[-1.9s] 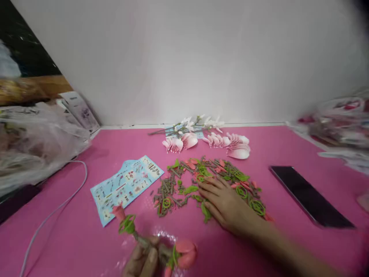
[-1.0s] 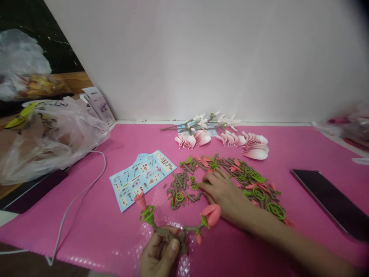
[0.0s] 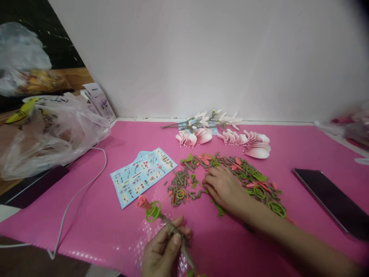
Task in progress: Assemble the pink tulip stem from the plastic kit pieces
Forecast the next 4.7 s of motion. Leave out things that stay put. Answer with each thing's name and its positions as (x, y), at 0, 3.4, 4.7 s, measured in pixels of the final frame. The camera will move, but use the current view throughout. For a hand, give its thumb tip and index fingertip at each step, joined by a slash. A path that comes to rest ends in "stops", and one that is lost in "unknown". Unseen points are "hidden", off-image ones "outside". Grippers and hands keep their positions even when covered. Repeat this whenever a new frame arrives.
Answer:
right hand: (205, 183)/(208, 188) (192, 184)/(181, 178) (214, 165)/(205, 166)

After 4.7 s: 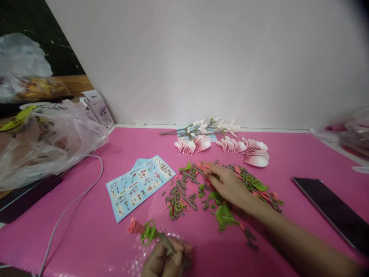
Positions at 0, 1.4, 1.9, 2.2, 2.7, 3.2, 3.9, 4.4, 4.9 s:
branched stem with pink tulip buds: hidden hidden hidden hidden (197, 240) (188, 248) (187, 252) (186, 252) (189, 254)
green plastic leaf piece: hidden (203, 189) (209, 242) (216, 237) (214, 238) (200, 231) (197, 229) (200, 230) (202, 235)
right hand: (212, 174)/(204, 175) (209, 183)/(210, 193) (215, 235)/(212, 248) (222, 231)/(226, 245) (217, 238)/(218, 242) (218, 234)/(209, 237) (215, 234)/(208, 235) (214, 242)/(211, 242) (215, 240)/(222, 254)

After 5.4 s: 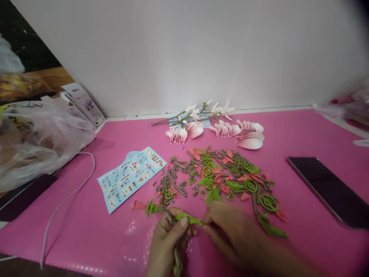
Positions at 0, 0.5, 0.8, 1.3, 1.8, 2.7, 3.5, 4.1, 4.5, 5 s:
left hand: (188, 216)/(184, 221) (191, 216)/(187, 223) (193, 217)/(188, 224) (195, 219)/(191, 229) (196, 220)/(191, 229) (192, 216)/(189, 221) (192, 218)/(190, 226) (183, 209)/(189, 213) (180, 207)/(184, 225) (181, 206)/(185, 219)
right hand: (209, 224)/(210, 232) (209, 231)/(208, 239) (208, 231)/(210, 242) (208, 230)/(212, 240) (208, 230)/(213, 241) (203, 221)/(213, 233) (201, 229)/(206, 237) (207, 212)/(202, 218) (193, 192)/(189, 195) (191, 186)/(191, 192)

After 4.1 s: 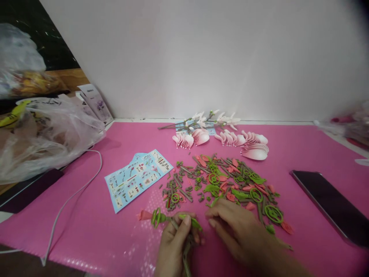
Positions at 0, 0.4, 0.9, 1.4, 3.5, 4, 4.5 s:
branched stem with pink tulip buds: (183, 240) (182, 242) (182, 241) (183, 240) hidden hidden (180, 228)
green plastic leaf piece: (193, 222) (194, 224) (196, 223) (195, 219) hidden hidden (198, 211)
left hand: (191, 214)/(197, 218) (189, 211)/(192, 231) (190, 211)/(193, 224) (191, 215)/(191, 218) unknown
right hand: (214, 219)/(209, 225) (200, 198)/(195, 201) (198, 192)/(197, 198) (211, 198)/(207, 204) unknown

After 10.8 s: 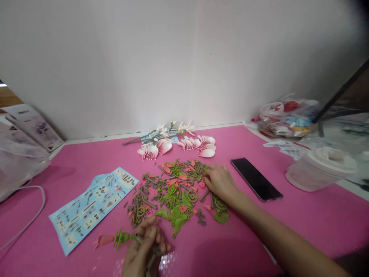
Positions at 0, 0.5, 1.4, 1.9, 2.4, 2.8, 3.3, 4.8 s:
branched stem with pink tulip buds: (146, 249) (148, 255) outside outside outside outside outside outside
left hand: (160, 229)/(156, 225) (162, 231)/(156, 223) outside outside outside outside outside outside
right hand: (203, 176)/(209, 179) (201, 174)/(203, 171) outside outside outside outside outside (202, 198)/(204, 201)

